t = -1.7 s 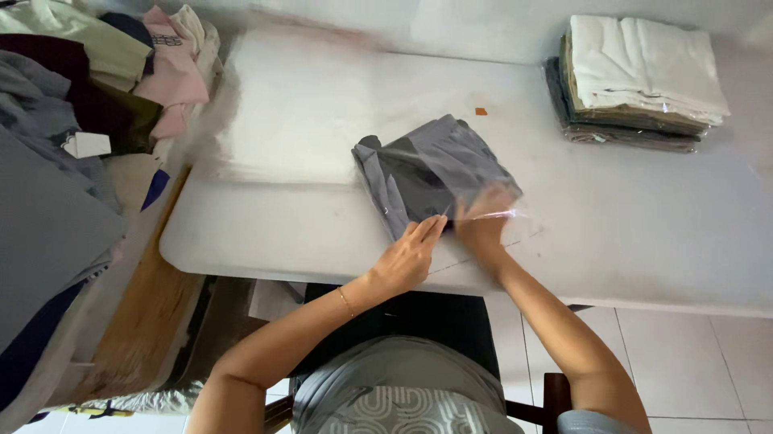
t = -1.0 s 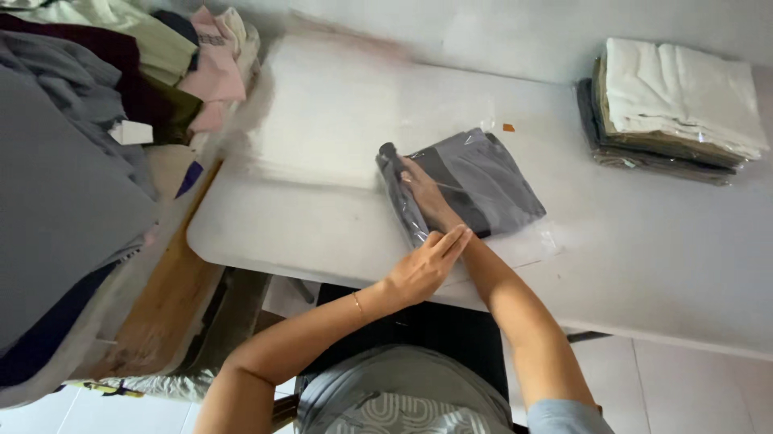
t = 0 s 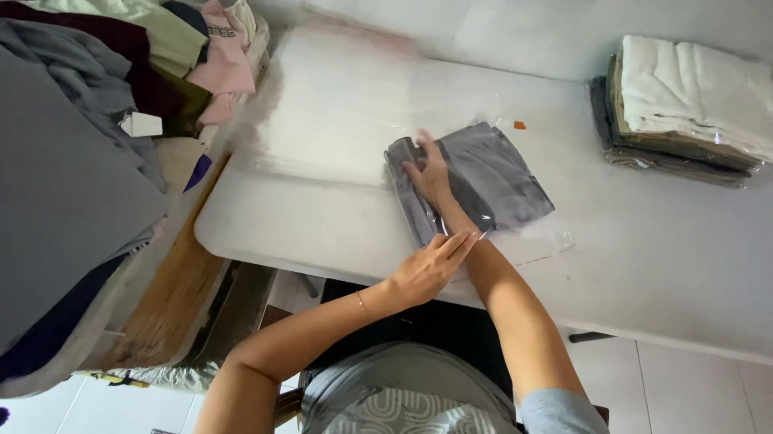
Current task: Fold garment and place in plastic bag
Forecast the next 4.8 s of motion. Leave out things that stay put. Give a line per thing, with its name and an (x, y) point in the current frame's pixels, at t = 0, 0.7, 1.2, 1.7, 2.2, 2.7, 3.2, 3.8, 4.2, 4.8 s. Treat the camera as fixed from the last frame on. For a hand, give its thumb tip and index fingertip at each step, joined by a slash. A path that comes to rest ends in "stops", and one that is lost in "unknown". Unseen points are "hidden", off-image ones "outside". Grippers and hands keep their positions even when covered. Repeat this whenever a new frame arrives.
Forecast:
folded grey and black garment: (467, 184) (462, 185) (462, 179) (458, 164) (454, 163) (462, 157) (461, 178) (459, 173) (460, 168) (452, 167)
clear plastic bag: (475, 201) (474, 207) (473, 205) (469, 193) (471, 187) (478, 177) (477, 199) (477, 198) (473, 185) (463, 188)
left hand: (448, 254)/(471, 240) (477, 315)/(487, 308) (481, 333)/(476, 276) (471, 280)/(473, 260) (482, 229)/(496, 208) (497, 249)/(507, 240) (485, 307)/(493, 304) (509, 338)/(503, 283) (488, 271)/(508, 259) (474, 251)/(481, 253)
right hand: (402, 160)/(417, 136) (433, 231)/(436, 190) (439, 225)/(446, 186) (432, 211)/(443, 169) (458, 163)/(474, 146) (447, 129)/(476, 121) (445, 161)/(469, 141) (441, 149)/(458, 126) (431, 158)/(434, 134) (391, 160)/(381, 151)

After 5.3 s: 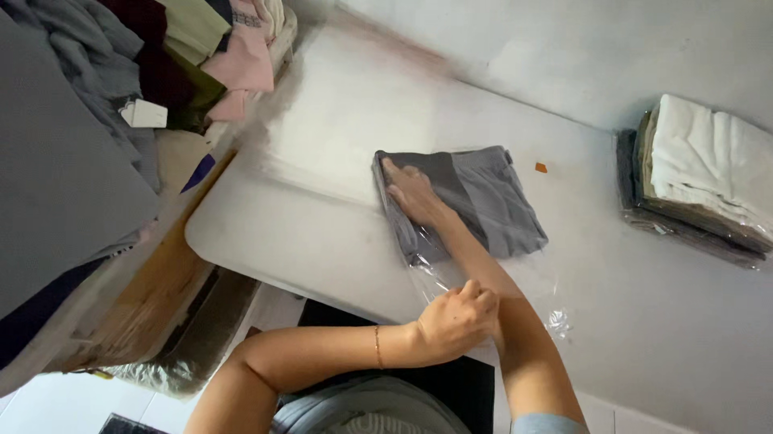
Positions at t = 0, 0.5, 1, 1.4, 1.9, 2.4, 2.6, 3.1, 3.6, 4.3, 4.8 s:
left hand: (484, 315)/(484, 311) (468, 305)/(476, 307) (474, 301)/(476, 301) (470, 299)/(470, 299) (489, 376)/(472, 316) (479, 378)/(475, 320) (479, 374)/(476, 319) (479, 379)/(476, 317) (474, 382)/(477, 319) (475, 374)/(479, 315) (483, 343)/(486, 317)
right hand: (390, 187)/(385, 160) (390, 189)/(385, 165) (385, 234)/(397, 195) (384, 241)/(382, 196) (410, 193)/(426, 162) (440, 174)/(466, 156) (452, 173)/(479, 158) (455, 163)/(485, 148) (441, 165)/(441, 146) (473, 201)/(482, 181) (482, 223)/(496, 201)

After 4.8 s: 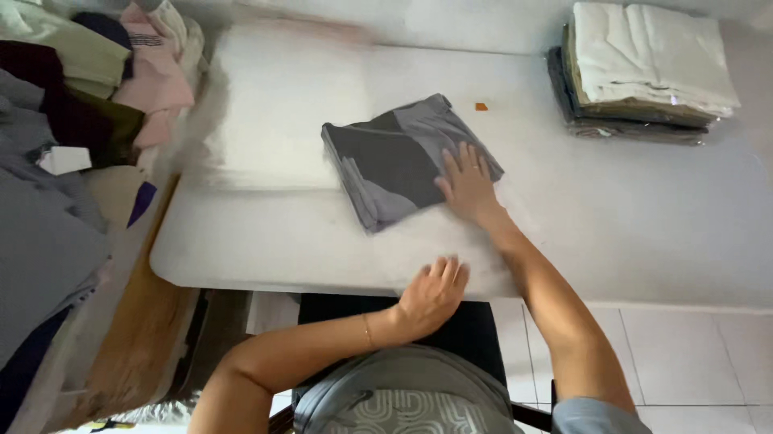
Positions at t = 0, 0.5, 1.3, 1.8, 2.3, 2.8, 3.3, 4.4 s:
folded grey and black garment: (409, 160) (406, 159) (408, 163) (409, 161) (409, 161) (408, 162) (486, 66) (426, 180)
clear plastic bag: (429, 193) (423, 188) (427, 194) (429, 195) (429, 196) (431, 197) (538, 114) (433, 214)
left hand: (466, 285)/(462, 261) (435, 255)/(434, 252) (433, 261)/(443, 253) (472, 326)/(470, 283) (437, 218)/(434, 202) (418, 210)/(409, 184) (385, 168)/(407, 168) (445, 291)/(434, 277)
right hand: (435, 175)/(443, 152) (364, 234)/(349, 203) (423, 193)/(432, 166) (405, 212)/(422, 168) (434, 235)/(444, 197) (469, 169)/(497, 161) (489, 72)/(497, 66) (477, 246)/(475, 245)

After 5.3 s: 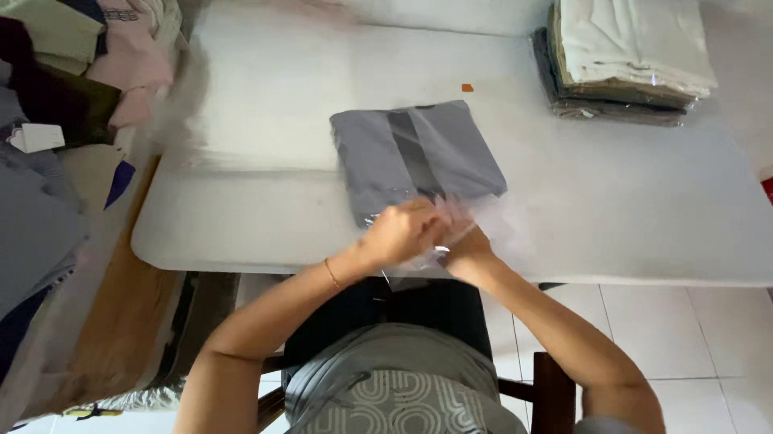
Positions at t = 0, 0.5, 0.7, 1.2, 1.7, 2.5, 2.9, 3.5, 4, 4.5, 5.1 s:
folded grey and black garment: (417, 159) (409, 167) (408, 166) (410, 168) (408, 171) (409, 175) (408, 167) (418, 170) (412, 164) stops
clear plastic bag: (425, 190) (422, 198) (423, 197) (427, 203) (425, 208) (427, 205) (423, 193) stops
left hand: (445, 224)/(442, 223) (453, 256)/(446, 255) (453, 259)/(447, 257) (433, 211)/(427, 190) (408, 203)/(393, 178) (472, 321)/(472, 278) (452, 278)/(455, 273) (458, 271)/(457, 271) (458, 275)/(456, 276) (461, 279)/(463, 280) (462, 277)/(464, 278)
right hand: (431, 237)/(433, 216) (407, 142)/(439, 131) (418, 136)/(435, 132) (402, 170)/(414, 147) (417, 185)/(434, 161) (421, 161)/(431, 135) (400, 147)/(428, 118) (386, 175)/(386, 154) (340, 189)/(343, 148) (338, 171)/(335, 136) (365, 155)/(396, 131)

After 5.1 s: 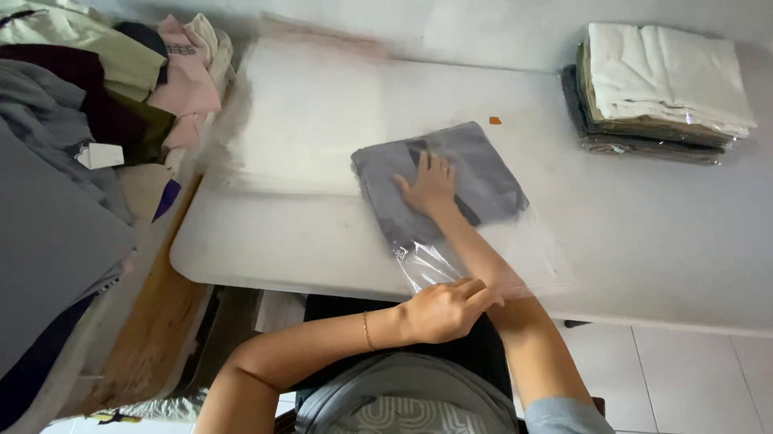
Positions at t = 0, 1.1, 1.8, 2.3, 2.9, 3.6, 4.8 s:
left hand: (488, 302)/(491, 303) (432, 228)/(424, 200) (430, 228)/(422, 201) (434, 231)/(425, 203) (433, 232)/(426, 203) (435, 232)/(427, 204) (418, 168)/(409, 150)
right hand: (393, 176)/(424, 154) (441, 150)/(459, 126) (443, 142)/(451, 121) (458, 155)/(471, 134) (452, 153)/(466, 136) (457, 160)/(474, 137) (471, 196)/(500, 169)

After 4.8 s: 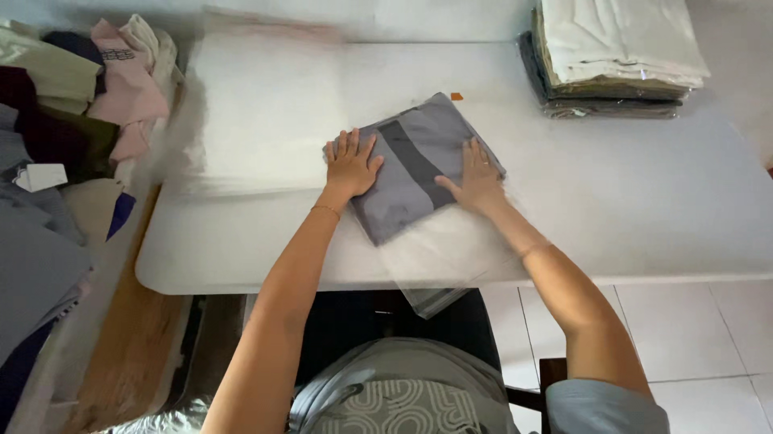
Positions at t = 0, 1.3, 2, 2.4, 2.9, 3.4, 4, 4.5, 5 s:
folded grey and black garment: (417, 168) (412, 173) (403, 169) (406, 168) (406, 168) (405, 166) (407, 169) (409, 158) (411, 193)
clear plastic bag: (437, 198) (428, 208) (416, 208) (412, 205) (411, 206) (409, 205) (412, 207) (420, 192) (406, 149)
left hand: (382, 156)/(372, 138) (400, 168)/(397, 143) (390, 167)/(375, 148) (387, 171)/(372, 147) (394, 160)/(375, 137) (389, 160)/(371, 139) (358, 199)/(334, 209) (349, 196)/(320, 170) (274, 132)/(275, 141)
right hand: (436, 179)/(463, 149) (432, 343)/(423, 327) (431, 168)/(442, 145) (435, 165)/(453, 141) (417, 151)/(430, 126) (418, 153)/(429, 129) (473, 211)/(491, 189) (502, 171)/(510, 148) (541, 100)/(534, 90)

